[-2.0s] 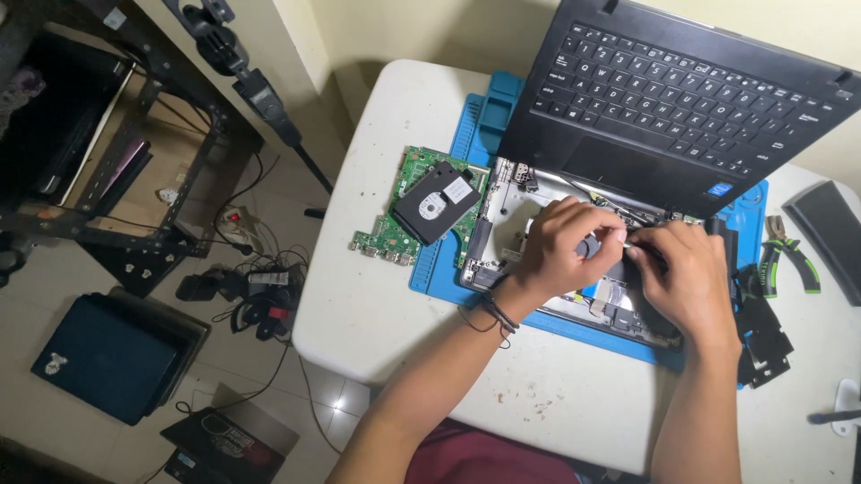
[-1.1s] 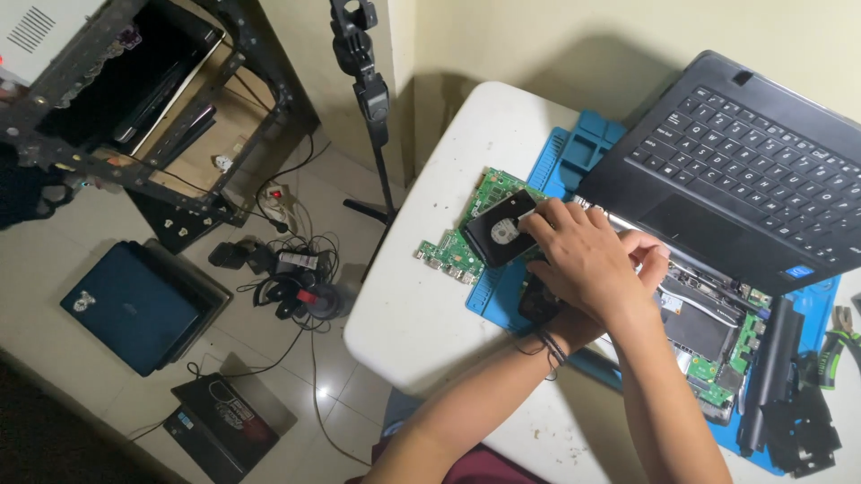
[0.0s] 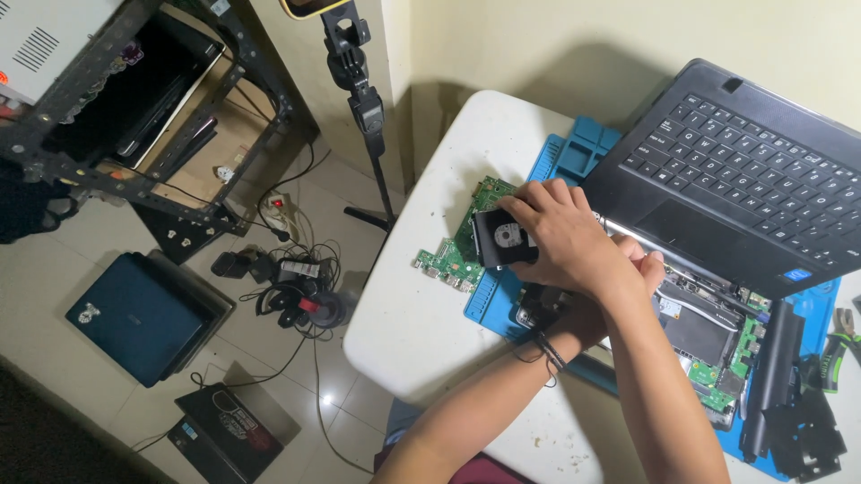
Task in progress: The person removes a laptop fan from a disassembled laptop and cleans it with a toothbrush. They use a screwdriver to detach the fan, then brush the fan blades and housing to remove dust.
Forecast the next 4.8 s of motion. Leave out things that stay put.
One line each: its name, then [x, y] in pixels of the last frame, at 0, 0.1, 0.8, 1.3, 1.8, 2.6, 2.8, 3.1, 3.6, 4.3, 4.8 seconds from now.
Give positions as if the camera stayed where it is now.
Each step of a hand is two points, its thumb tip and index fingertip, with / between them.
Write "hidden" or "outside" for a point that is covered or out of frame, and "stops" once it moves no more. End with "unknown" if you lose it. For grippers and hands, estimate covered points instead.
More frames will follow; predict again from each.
black 2.5-inch hard drive in metal caddy: [511, 237] [516, 234] [674, 245] [659, 262] [647, 257] [651, 256] [654, 262] [652, 264] [667, 270] [708, 277] [705, 270]
white and grey toothbrush: [701, 309] [701, 309] [701, 309] [701, 309] [688, 306] [741, 290] [699, 288] [717, 288] [743, 301] [752, 318] [748, 304]
left hand: [632, 265]/[627, 284] [633, 267]/[628, 285] [613, 236]/[640, 225] [616, 226]/[675, 224] [605, 217]/[670, 217] [614, 222]/[676, 219] [613, 225]/[679, 220] [616, 231]/[678, 223] [651, 248]/[657, 238] [670, 272]/[675, 251] [670, 274]/[679, 251]
right hand: [520, 270]/[505, 207] [522, 269]/[511, 202] [643, 281]/[684, 205] [700, 287]/[716, 244] [684, 314]/[688, 303] [766, 307]/[752, 311] [723, 301]/[720, 300] [739, 301]/[736, 301] [763, 311]/[747, 312] [734, 300]/[740, 283] [792, 313]/[770, 323]

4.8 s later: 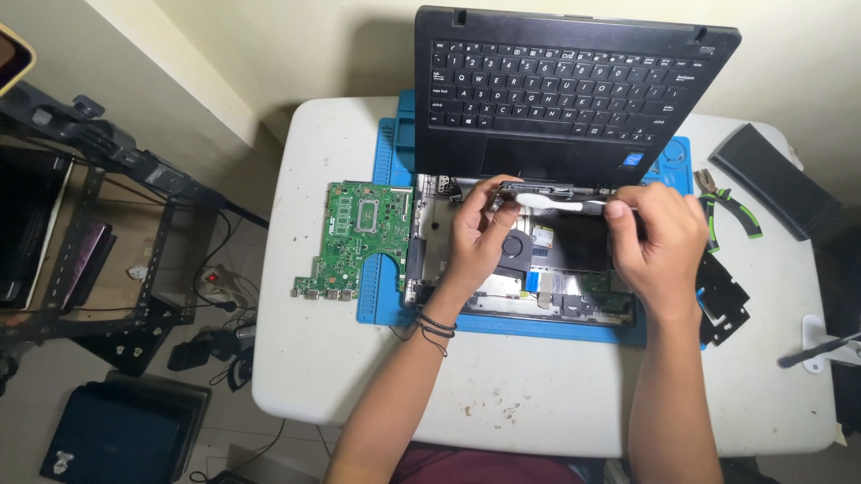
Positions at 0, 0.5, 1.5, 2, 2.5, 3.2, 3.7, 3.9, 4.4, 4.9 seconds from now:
black 2.5-inch hard drive in metal caddy: [535, 192] [523, 200] [525, 186] [500, 191] [511, 196] [522, 215] stops
white and grey toothbrush: [584, 207] [607, 206] [607, 198] [627, 182] [573, 204] [615, 184] [586, 188] [603, 191] [585, 198] [607, 198]
left hand: [515, 208]/[516, 183] [516, 205]/[526, 189] [509, 199]/[513, 178] [486, 186]/[488, 170] [475, 183]/[510, 169] [512, 211]/[521, 185] [524, 211]/[526, 203] stops
right hand: [618, 201]/[614, 215] [644, 196]/[643, 226] [648, 191]/[646, 219] [665, 184]/[666, 208] [611, 199]/[610, 216] [656, 180]/[673, 230] [627, 176]/[645, 224] [643, 178]/[661, 227] [629, 184]/[641, 230] [653, 186]/[670, 235]

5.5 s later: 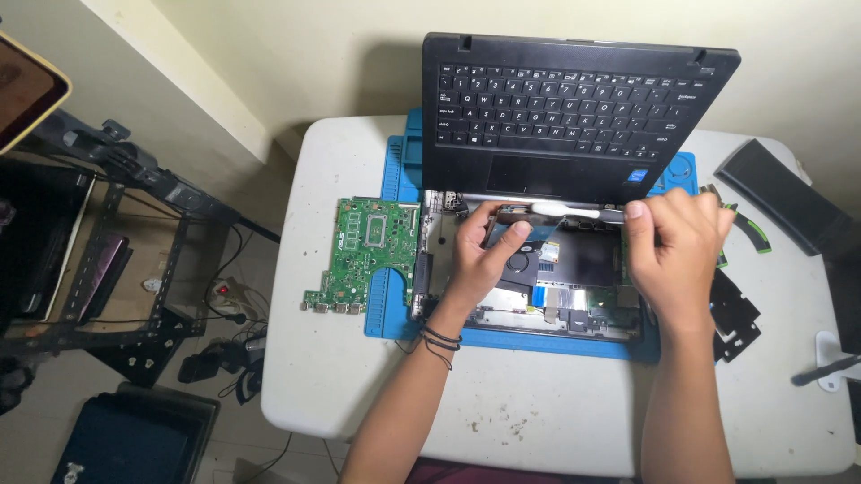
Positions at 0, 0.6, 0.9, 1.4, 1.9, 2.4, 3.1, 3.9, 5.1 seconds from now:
black 2.5-inch hard drive in metal caddy: [527, 226] [525, 234] [502, 216] [505, 218] [517, 220] [544, 226] [538, 220] [537, 221] [527, 225]
white and grey toothbrush: [599, 215] [589, 215] [620, 206] [606, 208] [564, 232] [587, 236] [573, 216] [575, 230] [580, 220]
left hand: [524, 225]/[525, 212] [522, 228]/[522, 214] [490, 210]/[491, 193] [491, 214]/[490, 202] [507, 222]/[498, 200] [535, 228]/[531, 209] [516, 222]/[515, 203] [516, 224]/[514, 203] [506, 228]/[502, 209]
right hand: [640, 204]/[643, 240] [633, 203]/[637, 243] [663, 200]/[668, 246] [642, 202]/[648, 244] [543, 242]/[552, 226] [569, 232]/[574, 221] [592, 219]/[602, 221] [567, 232]/[576, 211] [607, 215]/[617, 227]

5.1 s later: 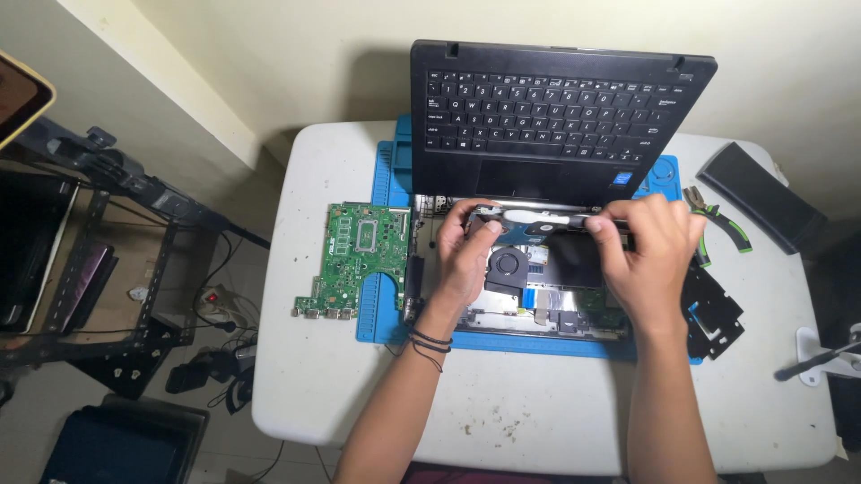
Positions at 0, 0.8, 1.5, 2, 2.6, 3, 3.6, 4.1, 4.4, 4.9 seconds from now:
black 2.5-inch hard drive in metal caddy: [517, 226] [527, 224] [520, 216] [511, 219] [517, 227] [516, 228] [500, 229] [510, 229] [518, 239] [521, 245]
white and grey toothbrush: [569, 221] [578, 253] [561, 278] [550, 218] [571, 208] [574, 212] [577, 210] [583, 224] [600, 232] [575, 241]
left hand: [496, 229]/[492, 210] [509, 232]/[506, 213] [507, 234]/[478, 168] [509, 249]/[493, 170] [510, 224]/[510, 208] [507, 225]/[502, 216] [502, 222]/[484, 205] [516, 232]/[523, 213] [528, 241]/[535, 226] [535, 245]/[544, 234]
right hand: [595, 215]/[605, 227] [553, 229]/[560, 220] [554, 230]/[560, 224] [568, 226]/[566, 219] [592, 216]/[595, 210] [599, 217]/[598, 211] [599, 215]/[597, 211] [616, 222]/[608, 227] [638, 219]/[629, 237] [610, 229]/[602, 236]

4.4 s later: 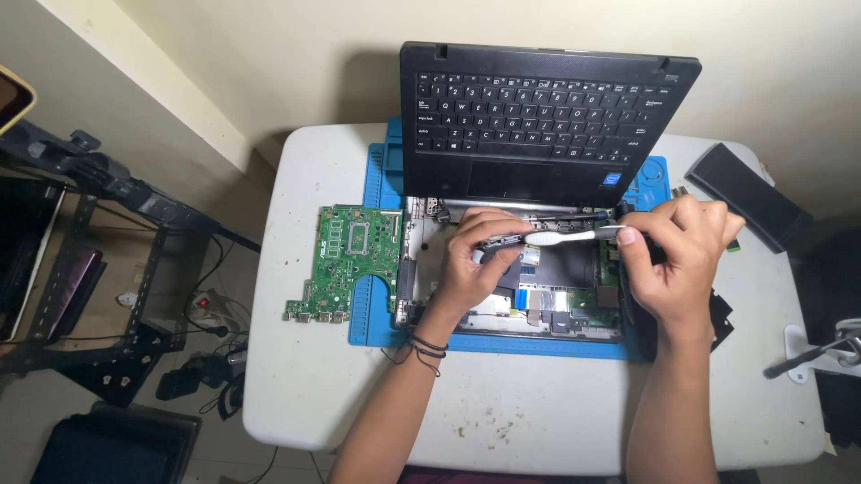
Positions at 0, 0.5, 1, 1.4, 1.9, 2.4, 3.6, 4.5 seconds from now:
black 2.5-inch hard drive in metal caddy: [511, 243] [515, 250] [515, 246] [517, 249] [523, 251] [533, 231] [523, 244] [522, 242]
white and grey toothbrush: [593, 235] [568, 245] [568, 241] [554, 246] [554, 240] [608, 245] [562, 236] [572, 261]
right hand: [631, 223]/[622, 240] [603, 232]/[595, 240] [603, 230]/[598, 238] [591, 233]/[585, 240] [531, 267]/[549, 222] [560, 232]/[565, 221] [585, 227]/[598, 234] [548, 235]/[548, 232]

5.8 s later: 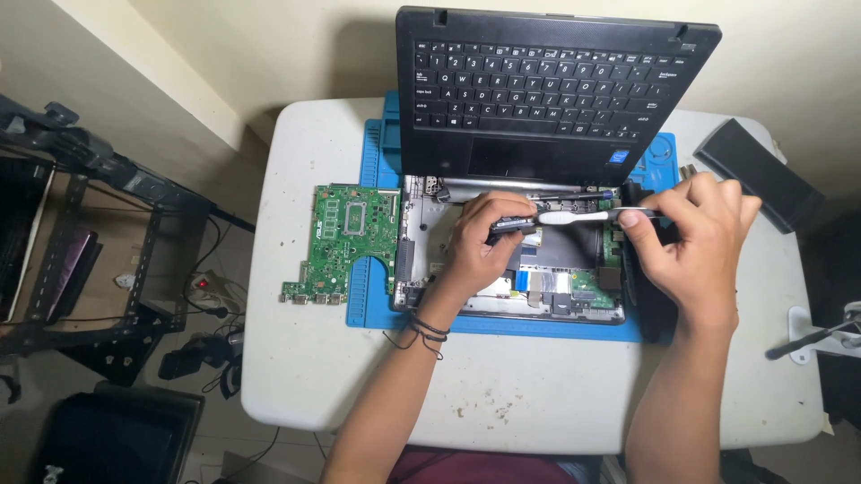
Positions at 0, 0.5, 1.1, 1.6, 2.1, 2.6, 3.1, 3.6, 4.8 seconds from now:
black 2.5-inch hard drive in metal caddy: [514, 225] [531, 229] [534, 202] [498, 202] [506, 210] [510, 219] [501, 213] [498, 207] [523, 210]
white and grey toothbrush: [607, 215] [584, 191] [632, 171] [555, 198] [555, 223] [594, 184] [598, 194] [531, 253] [583, 212]
left hand: [523, 230]/[531, 215] [530, 225]/[543, 218] [529, 248]/[499, 157] [481, 198]/[484, 150] [494, 199]/[507, 162] [505, 207]/[510, 174] [500, 205]/[486, 152] [497, 207]/[491, 176] [524, 219]/[522, 200]
right hand: [625, 207]/[639, 221] [574, 213]/[588, 227] [574, 204]/[583, 229] [572, 205]/[568, 224] [569, 221]/[582, 225] [618, 189]/[625, 209] [619, 195]/[619, 215] [517, 263]/[536, 224] [610, 208]/[620, 210]

